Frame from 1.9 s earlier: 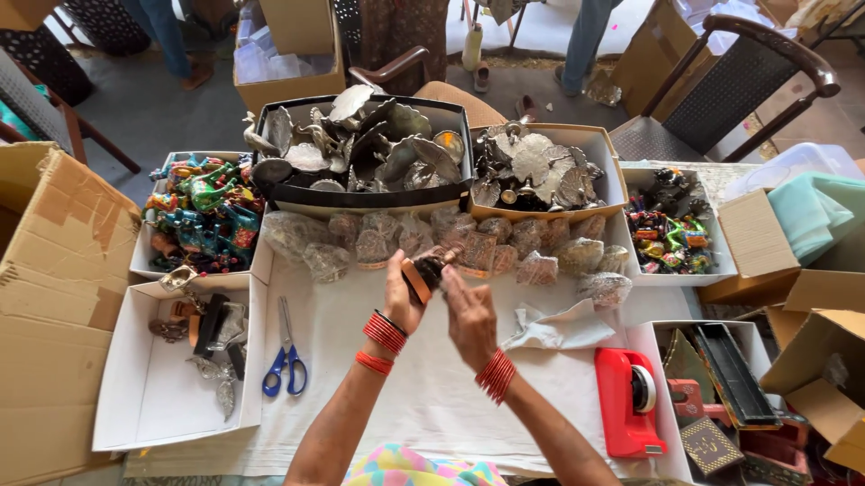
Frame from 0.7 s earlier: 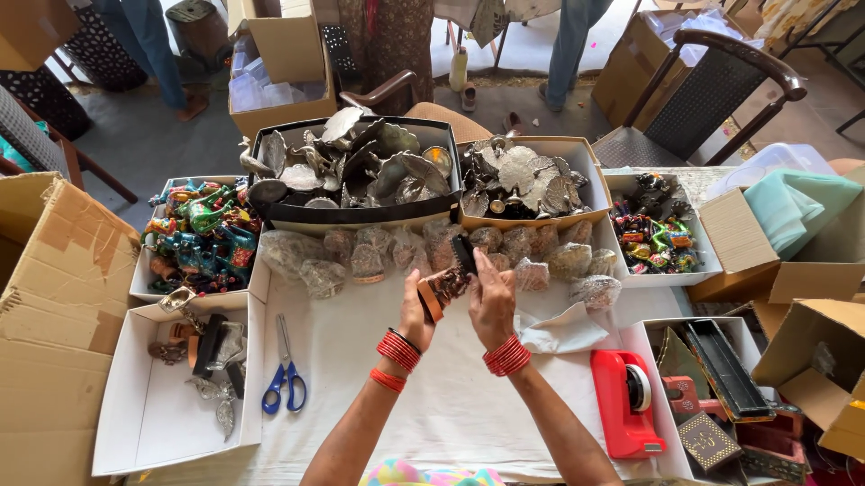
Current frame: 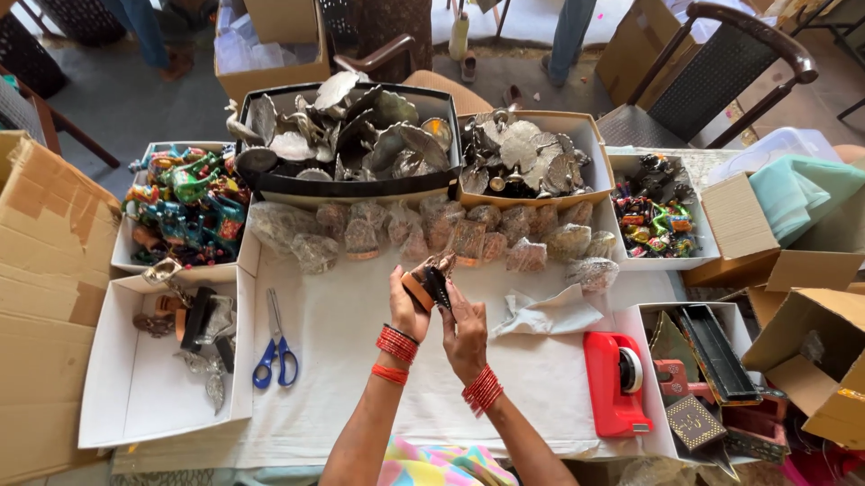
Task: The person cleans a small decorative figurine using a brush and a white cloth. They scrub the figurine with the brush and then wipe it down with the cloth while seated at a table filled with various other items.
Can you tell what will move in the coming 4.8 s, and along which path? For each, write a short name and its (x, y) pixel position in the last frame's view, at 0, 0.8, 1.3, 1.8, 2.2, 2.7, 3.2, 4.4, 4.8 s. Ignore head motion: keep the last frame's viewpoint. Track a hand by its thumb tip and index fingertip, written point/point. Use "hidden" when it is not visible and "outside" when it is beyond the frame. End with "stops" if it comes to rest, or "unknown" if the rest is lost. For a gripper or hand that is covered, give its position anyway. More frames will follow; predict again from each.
small copper-colored figurine: (427, 281) (431, 300) (428, 302) (420, 320) (417, 328) (411, 310) (419, 311) (419, 310) (425, 307)
black cleaning brush: (437, 288) (455, 263) (449, 271) (435, 291) (430, 294) (423, 286) (425, 295) (427, 280) (417, 305)
left hand: (397, 268)/(428, 265) (403, 282)/(434, 281) (401, 287)/(430, 284) (396, 309)/(421, 304) (397, 320)/(409, 322) (416, 338)/(394, 306) (424, 333)/(402, 298) (423, 335)/(405, 305) (419, 336)/(404, 304)
right hand: (442, 306)/(452, 281) (456, 284)/(464, 259) (451, 285)/(459, 263) (443, 307)/(441, 285) (434, 306)/(434, 287) (430, 300)/(429, 280) (436, 306)/(434, 286) (435, 293)/(433, 276) (430, 318)/(423, 298)

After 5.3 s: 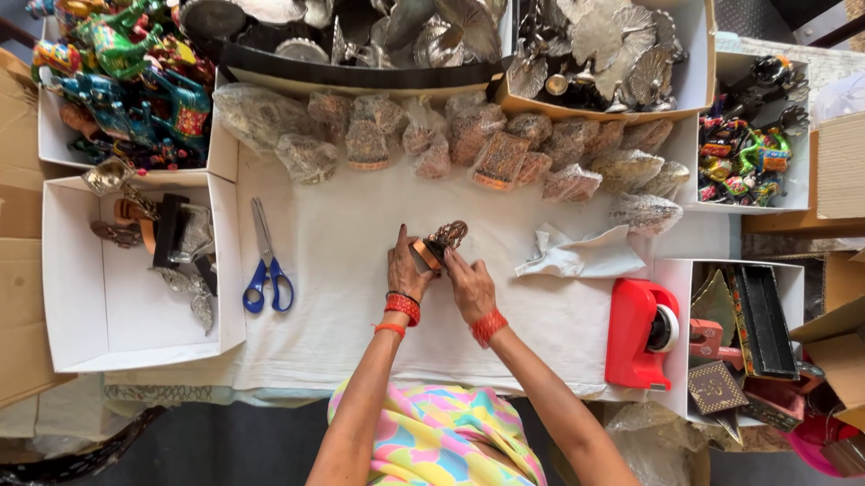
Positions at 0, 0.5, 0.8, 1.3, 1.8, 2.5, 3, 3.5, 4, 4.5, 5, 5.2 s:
small copper-colored figurine: (441, 243) (442, 243) (445, 235) (448, 237) (443, 239) (447, 237) (446, 240) (447, 240) (445, 241) (445, 228) (457, 252) (456, 251)
black cleaning brush: (437, 252) (441, 256) (417, 229) (427, 243) (438, 253) (423, 235) (439, 247) (445, 253) (443, 250) (440, 221) (460, 241) (460, 224)
left hand: (438, 274)/(401, 224) (437, 274)/(393, 225) (439, 270)/(388, 226) (435, 268)/(393, 225) (436, 273)/(402, 222) (427, 268)/(404, 225) (436, 272)/(411, 223) (436, 274)/(413, 229) (436, 273)/(416, 235) (443, 277)/(426, 243) (448, 280)/(450, 276) (445, 280)/(448, 278)
right hand: (454, 270)/(446, 248) (455, 276)/(448, 251) (436, 248)/(426, 223) (448, 260)/(434, 230) (461, 280)/(448, 248) (437, 253)/(434, 227) (457, 272)/(450, 243) (462, 280)/(454, 254) (460, 278)/(453, 254) (448, 246)/(449, 221) (461, 270)/(468, 236) (471, 248)/(467, 219)

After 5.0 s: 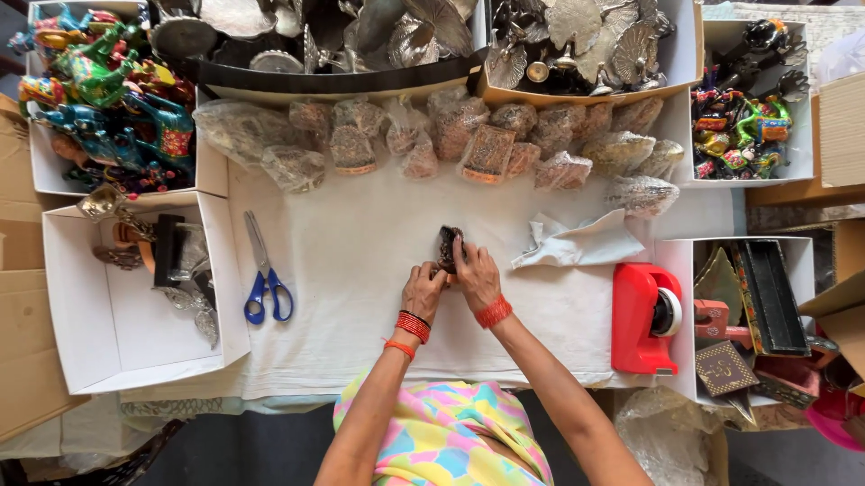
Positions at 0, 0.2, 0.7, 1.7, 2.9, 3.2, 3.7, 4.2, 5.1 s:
small copper-colored figurine: (449, 252) (448, 252) (449, 257) (451, 256) (448, 256) (448, 255) (445, 251) (445, 245) (433, 234)
black cleaning brush: (450, 242) (449, 225) (449, 217) (450, 259) (449, 258) (454, 220) (452, 223) (454, 220) (447, 217)
left hand: (442, 281)/(444, 277) (439, 281)/(442, 279) (437, 282)/(442, 280) (440, 282)/(442, 281) (444, 283)/(441, 279) (437, 282)/(441, 278) (440, 279)/(443, 271) (440, 277)/(445, 268) (428, 260)/(432, 248)
right hand: (453, 271)/(458, 236) (463, 248)/(456, 220) (465, 235)/(457, 210) (475, 278)/(458, 253) (474, 277)/(458, 252) (473, 242)/(461, 214) (465, 245)/(456, 218) (468, 242)/(458, 217) (464, 233)/(451, 211)

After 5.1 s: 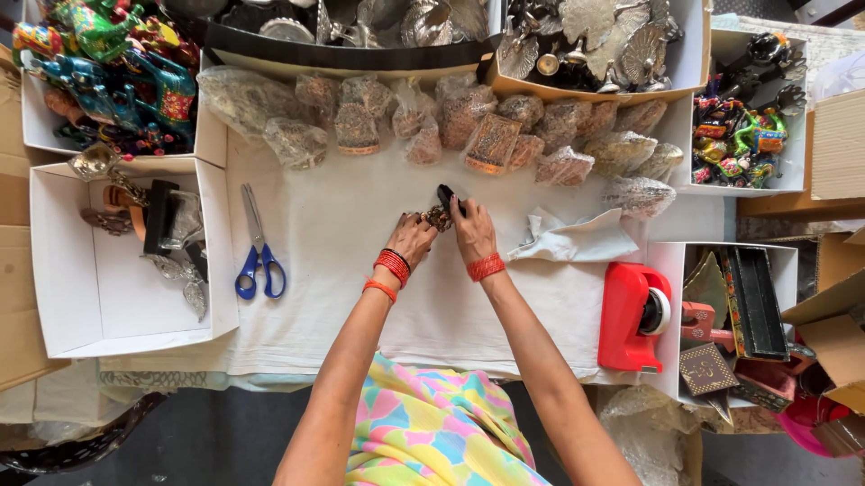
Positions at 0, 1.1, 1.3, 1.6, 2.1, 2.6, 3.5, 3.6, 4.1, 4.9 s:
black cleaning brush: (449, 201) (441, 206) (459, 217) (439, 197) (456, 214) (471, 226) (438, 199) (449, 211) (440, 203) (448, 225)
left hand: (426, 245)/(431, 233) (421, 234)/(425, 228) (413, 229)/(423, 221) (409, 219)/(430, 201) (413, 221)/(421, 180) (412, 229)/(417, 184) (407, 229)/(409, 191) (408, 230)/(409, 192) (418, 240)/(405, 202) (416, 242)/(422, 236)
right hand: (465, 219)/(454, 195) (462, 221)/(447, 198) (484, 233)/(466, 210) (465, 214)/(446, 191) (486, 233)/(463, 207) (494, 243)/(473, 220) (460, 217)/(445, 192) (472, 229)/(453, 204) (460, 223)/(445, 201) (464, 247)/(452, 220)

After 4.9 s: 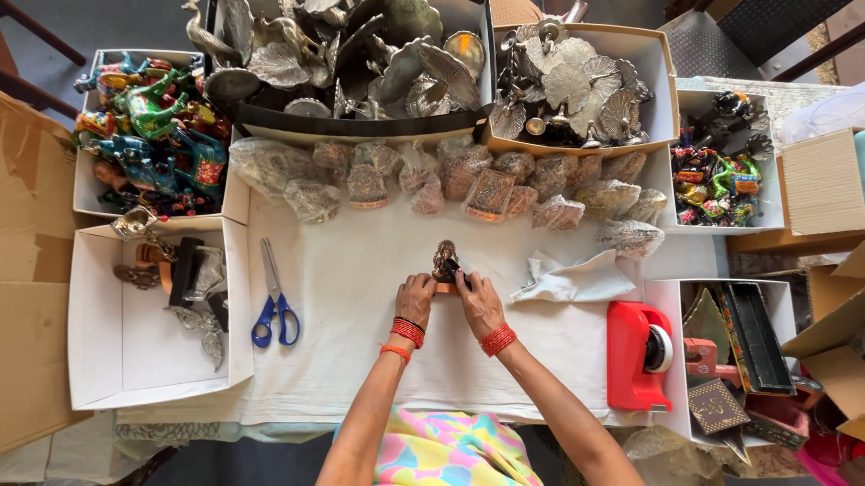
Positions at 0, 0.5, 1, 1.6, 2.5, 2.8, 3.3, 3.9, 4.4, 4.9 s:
black cleaning brush: (456, 273) (452, 256) (443, 238) (432, 254) (452, 279) (430, 269) (425, 272) (423, 274) (450, 283) (461, 285)
left hand: (426, 290)/(431, 284) (427, 293)/(433, 286) (424, 293)/(431, 287) (424, 295)/(431, 288) (427, 295)/(433, 289) (426, 296)/(431, 290) (425, 289)/(430, 278) (426, 286)/(428, 279) (427, 293)/(431, 271) (425, 293)/(434, 263)
right hand: (471, 293)/(459, 268) (469, 276)/(458, 250) (460, 257)/(449, 234) (445, 272)/(440, 248) (478, 295)/(457, 275) (445, 287)/(434, 262) (442, 287)/(435, 276) (441, 289)/(435, 280) (478, 290)/(455, 273) (491, 302)/(471, 282)

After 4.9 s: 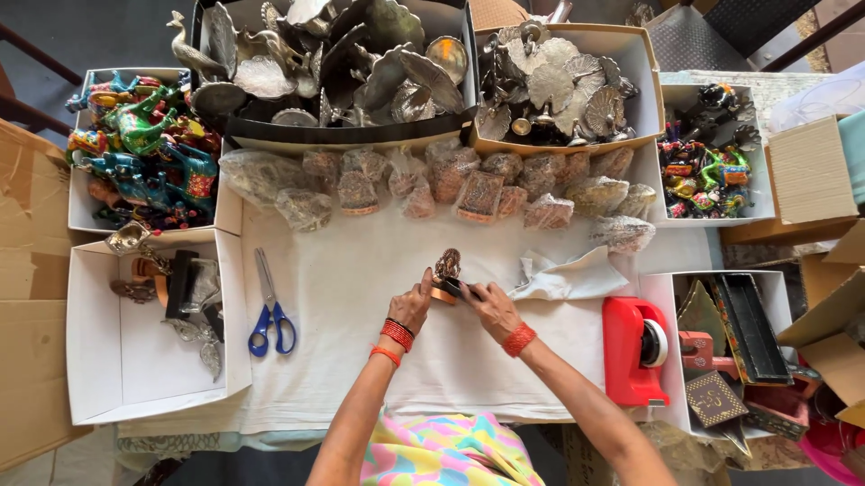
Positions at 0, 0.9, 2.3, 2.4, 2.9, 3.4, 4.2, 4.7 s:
small copper-colored figurine: (446, 274) (437, 265) (431, 264) (440, 266) (439, 266) (440, 265) (444, 267) (438, 260)
black cleaning brush: (453, 288) (427, 264) (433, 262) (443, 272) (443, 256) (445, 231) (479, 288) (503, 309)
left hand: (418, 297)/(426, 267) (422, 295)/(426, 293) (422, 297)/(430, 287) (425, 297)/(432, 288) (424, 297)/(432, 289) (424, 298)/(431, 291) (425, 299)/(433, 275) (450, 289)/(455, 284)
right hand: (483, 304)/(462, 284) (447, 281)/(435, 258) (452, 279)/(439, 253) (462, 288)/(443, 264) (459, 278)/(447, 252) (462, 250)/(450, 227) (503, 295)/(476, 278) (513, 317)/(510, 297)

